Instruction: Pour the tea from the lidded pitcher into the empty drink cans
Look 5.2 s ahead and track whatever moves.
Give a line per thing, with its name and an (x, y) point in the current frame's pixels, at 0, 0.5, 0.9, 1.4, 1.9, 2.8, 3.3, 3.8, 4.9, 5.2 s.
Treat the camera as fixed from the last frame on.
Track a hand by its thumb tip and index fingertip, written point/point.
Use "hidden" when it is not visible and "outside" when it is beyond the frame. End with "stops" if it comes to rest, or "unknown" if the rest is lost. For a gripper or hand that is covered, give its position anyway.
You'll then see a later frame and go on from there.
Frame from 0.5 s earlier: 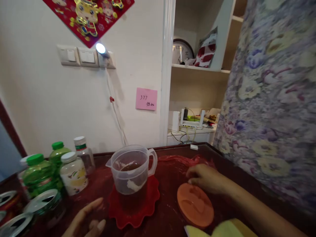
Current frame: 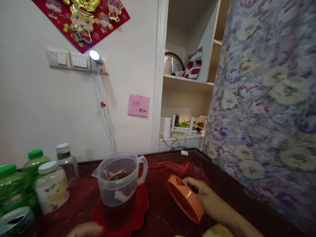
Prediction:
orange pitcher lid: (185, 198) (172, 169) (115, 162) (107, 172) (110, 174) (116, 173) (119, 169) (121, 170) (119, 167) (119, 167)
right hand: (179, 192)/(180, 192) (169, 162)/(169, 164) (123, 155)/(118, 158) (111, 168)/(108, 172) (108, 172)/(112, 177) (117, 170)/(114, 174) (136, 155)/(135, 148) unknown

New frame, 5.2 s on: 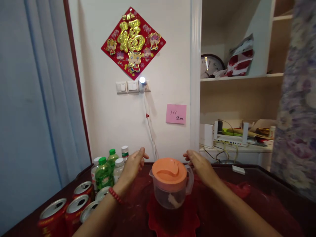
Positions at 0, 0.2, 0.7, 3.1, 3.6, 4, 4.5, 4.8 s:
clear plastic pitcher: (169, 189) (170, 190) (170, 189) hidden (218, 189) stops
orange pitcher lid: (169, 170) (170, 171) (168, 169) hidden (218, 174) stops
green drink can: (104, 196) (104, 196) (104, 196) (104, 196) (104, 196) (104, 196) (103, 202) (105, 202)
black and red drink can: (91, 214) (91, 214) (91, 214) (94, 231) (93, 231) (92, 230) (90, 226) (89, 230)
left hand: (145, 147)/(148, 159) (146, 167)/(148, 164) (174, 204)/(159, 168) (96, 236)/(100, 214) outside/(97, 200) (92, 234)/(96, 208) (89, 236)/(95, 208) outside/(94, 210)
right hand: (184, 151)/(184, 158) (181, 160)/(180, 169) (181, 155)/(179, 162) unknown

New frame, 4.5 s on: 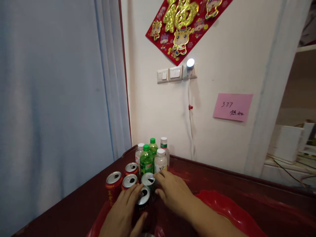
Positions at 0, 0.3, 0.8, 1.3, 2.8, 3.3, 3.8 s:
orange pitcher lid: outside outside outside outside outside (312, 178) (297, 195)
green drink can: (149, 183) (149, 183) (161, 182) (223, 207) (224, 211) (215, 195) (221, 204)
black and red drink can: (143, 202) (142, 205) (145, 205) (155, 183) stops
left hand: (141, 209)/(145, 186) (139, 211)/(144, 188) (141, 210)/(147, 187) (152, 183)/(155, 166) (232, 228)/(228, 197) (221, 208)/(213, 181) (229, 219)/(222, 193)
right hand: (158, 192)/(154, 180) (151, 190)/(151, 181) (164, 189)/(164, 179) (231, 212)/(233, 202) outside outside outside

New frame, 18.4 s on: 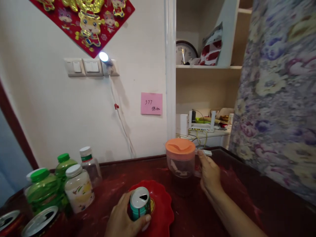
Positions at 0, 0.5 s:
right hand: (198, 151)/(196, 155) (205, 150)/(203, 153)

